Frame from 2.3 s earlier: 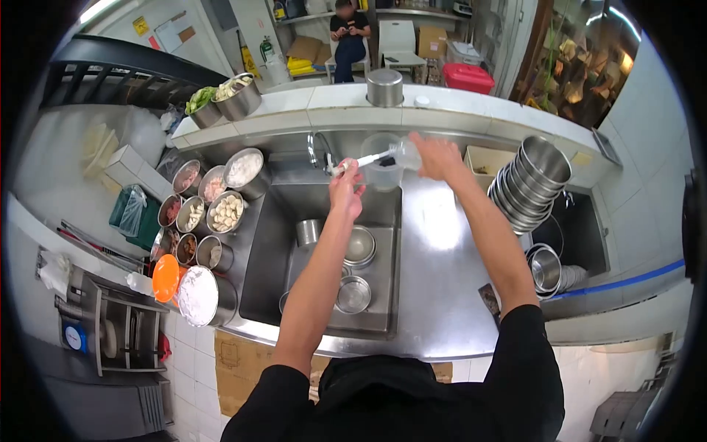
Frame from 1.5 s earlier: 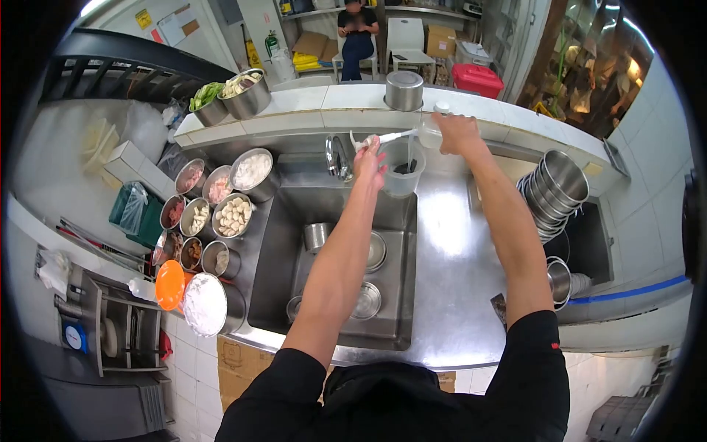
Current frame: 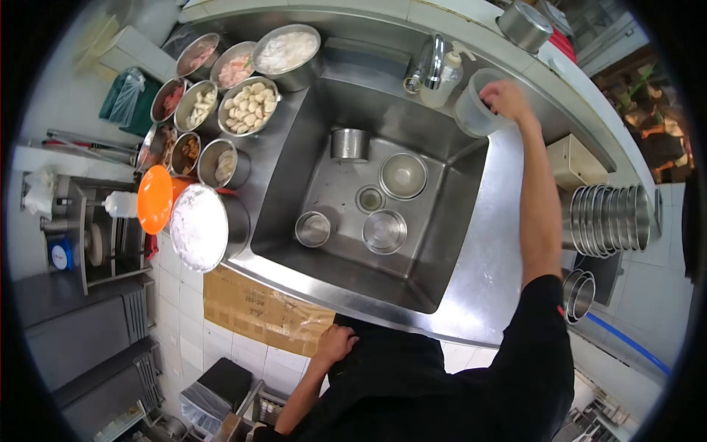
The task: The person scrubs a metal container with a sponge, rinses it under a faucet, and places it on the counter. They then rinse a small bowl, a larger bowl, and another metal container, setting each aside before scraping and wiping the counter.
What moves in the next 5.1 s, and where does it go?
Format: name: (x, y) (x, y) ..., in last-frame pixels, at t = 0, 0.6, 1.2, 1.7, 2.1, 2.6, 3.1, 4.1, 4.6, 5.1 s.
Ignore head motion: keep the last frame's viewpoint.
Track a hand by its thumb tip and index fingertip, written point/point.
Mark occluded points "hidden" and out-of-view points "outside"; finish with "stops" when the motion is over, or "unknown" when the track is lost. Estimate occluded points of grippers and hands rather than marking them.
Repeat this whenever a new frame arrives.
blue-grey scouring sponge: hidden (487, 96) (490, 107) (497, 105) (512, 86) (501, 99) (491, 109) (499, 93) (501, 97) (502, 100)
large steel container: (384, 232) (384, 232) (388, 234) (386, 243) (388, 241) (390, 232) (388, 229) (394, 216) (393, 208) (390, 193)
left hand: (357, 340)/(352, 337) (357, 229)/(353, 226) (376, 234)/(366, 229) (374, 236)/(371, 233) (372, 237)/(367, 236) (371, 232)/(367, 233) (367, 229)/(365, 232) (372, 220)/(371, 225) (372, 218)/(371, 221) (364, 208)/(366, 213)
right hand: (491, 97)/(484, 92) (493, 99)/(483, 79) (493, 116)/(482, 106) (503, 93)/(499, 85) (518, 79)/(521, 71) (486, 114)/(482, 111) (494, 109)/(489, 103) (501, 95)/(494, 84) (489, 118)/(479, 101) (502, 97)/(501, 83)

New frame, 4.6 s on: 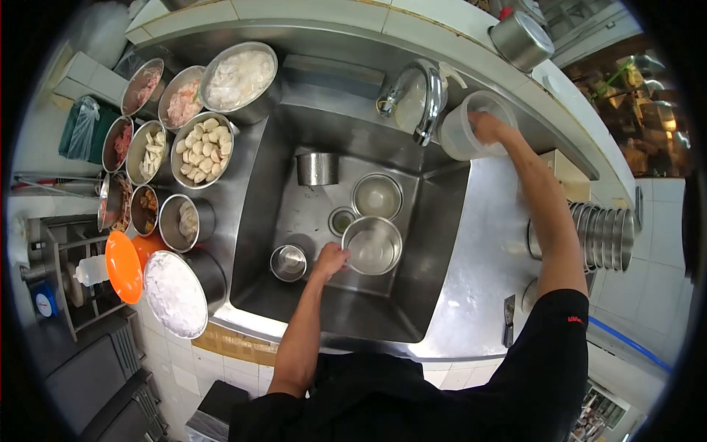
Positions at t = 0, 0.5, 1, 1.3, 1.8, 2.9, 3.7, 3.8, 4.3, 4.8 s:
translucent plastic tub: (477, 126) (477, 126) (477, 126) (477, 126) (477, 126) (477, 126) (477, 126) (477, 126) (475, 127) (396, 193)
large steel container: (371, 245) (367, 234) (349, 237) (362, 248) (338, 267) (331, 265) stops
left hand: (349, 253)/(349, 255) (340, 245)/(343, 251) (335, 242)/(343, 243) (337, 254)/(339, 259) (323, 273)/(320, 278) (355, 159)/(376, 153) (402, 181)/(403, 188) (403, 184)/(405, 190) (402, 185)/(404, 188) (368, 201)/(362, 201)
right hand: (471, 140)/(460, 120) (489, 123)/(488, 105) (491, 114)/(491, 100) (475, 129)/(478, 129) (354, 150)/(354, 135) (367, 167)/(360, 161) (467, 135)/(468, 135) (465, 132)/(464, 129) (463, 134)/(466, 136) (400, 218)/(395, 213)

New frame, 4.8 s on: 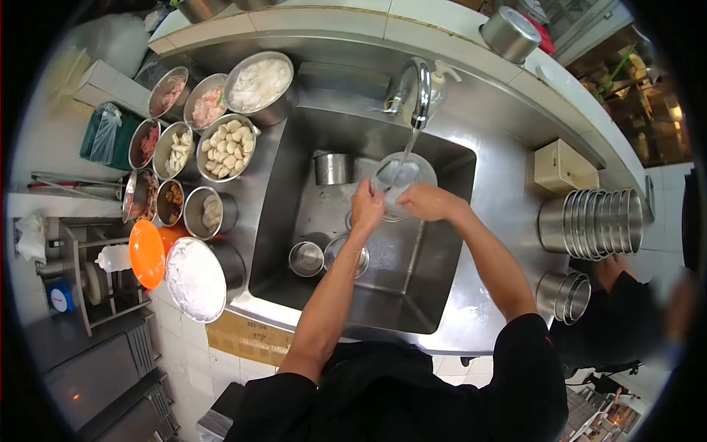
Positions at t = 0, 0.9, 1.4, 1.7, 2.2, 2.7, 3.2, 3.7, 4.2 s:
translucent plastic tub: (404, 182) (397, 200) (386, 202) (408, 196) (413, 187) (417, 175) (482, 124) stops
blue-grey scouring sponge: (399, 173) (376, 205) (391, 193) (388, 187) (416, 170) (446, 152) (479, 132) (489, 132) (489, 132)
left hand: (380, 192)/(374, 193) (374, 209)/(368, 211) (368, 207)/(363, 209) (382, 198)/(377, 199) (386, 190)/(381, 191) (398, 180)/(391, 181) (474, 139)/(464, 135) (373, 142)/(380, 138) (402, 116)/(388, 110)
right hand: (410, 207)/(405, 203) (385, 213)/(385, 209) (399, 193)/(400, 187) (395, 199)/(394, 190) (398, 192)/(399, 186) (396, 171)/(405, 159) (483, 129)/(485, 124) (397, 161)/(391, 159) (376, 147)/(378, 151)

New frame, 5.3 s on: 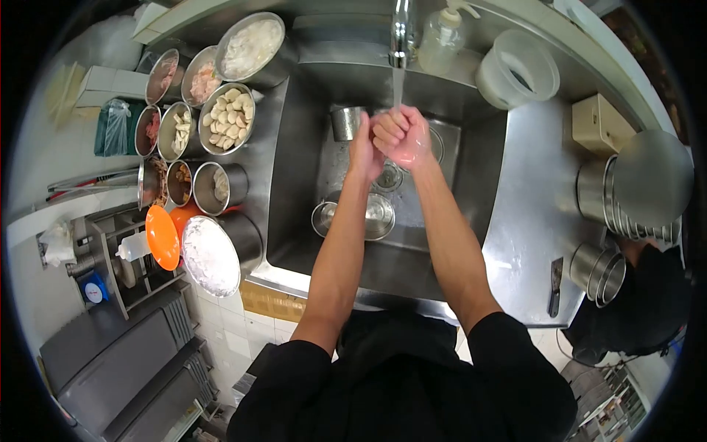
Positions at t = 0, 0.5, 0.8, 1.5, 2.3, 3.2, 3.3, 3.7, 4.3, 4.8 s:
large steel container: (372, 217) (373, 216) (372, 215) (397, 145) (399, 125) (435, 188) (474, 200) (523, 233) (524, 258) (450, 228)
left hand: (364, 117)/(390, 122) (383, 240)/(384, 233) (382, 241)/(381, 236) (358, 115)/(367, 115) (413, 116)/(421, 102) (408, 175)/(422, 170) (452, 180)/(467, 178) (512, 216)/(505, 208) (523, 285)/(551, 247) (440, 254)/(443, 210)
right hand: (401, 104)/(408, 130) (392, 128)/(387, 113) (384, 127)/(379, 124) (366, 88)/(365, 91) (363, 65)/(364, 66) (512, 291)/(515, 279) (527, 294)/(531, 285) (548, 305)/(563, 296) (538, 314)/(553, 309) (539, 314)/(552, 309)

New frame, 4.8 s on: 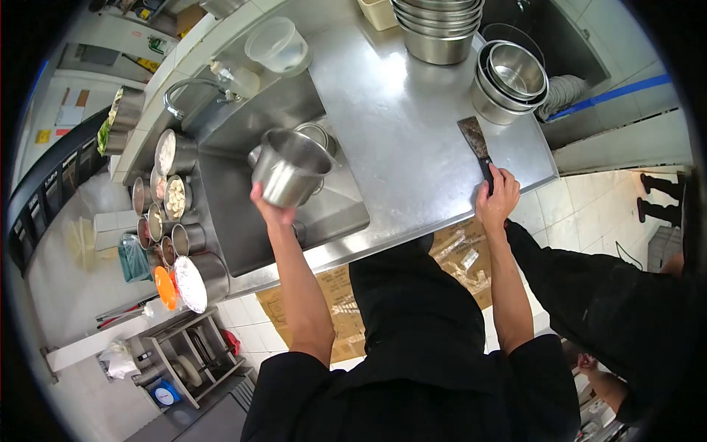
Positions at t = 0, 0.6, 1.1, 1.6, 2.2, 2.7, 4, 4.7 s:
large steel container: (291, 168) (285, 147) (387, 140) (383, 134) (383, 134) (383, 134) (377, 126) (375, 122)
black-handled metal scraper: (481, 152) (484, 158) (485, 149) (484, 154) (482, 152) (480, 164) (408, 148) (423, 155)
left hand: (260, 182)/(267, 159) (245, 174)/(265, 150) (405, 145)/(400, 96) (275, 180)/(277, 175) (364, 275)/(381, 287) (391, 299)/(389, 281) (402, 109)/(380, 91) (403, 108)/(385, 90)
right hand: (488, 183)/(493, 165) (492, 193)/(503, 173) (484, 185)/(498, 172) (485, 178)/(496, 161) (485, 179)/(493, 162) (479, 184)/(490, 156) (405, 166)/(405, 156) (430, 156)/(423, 147)

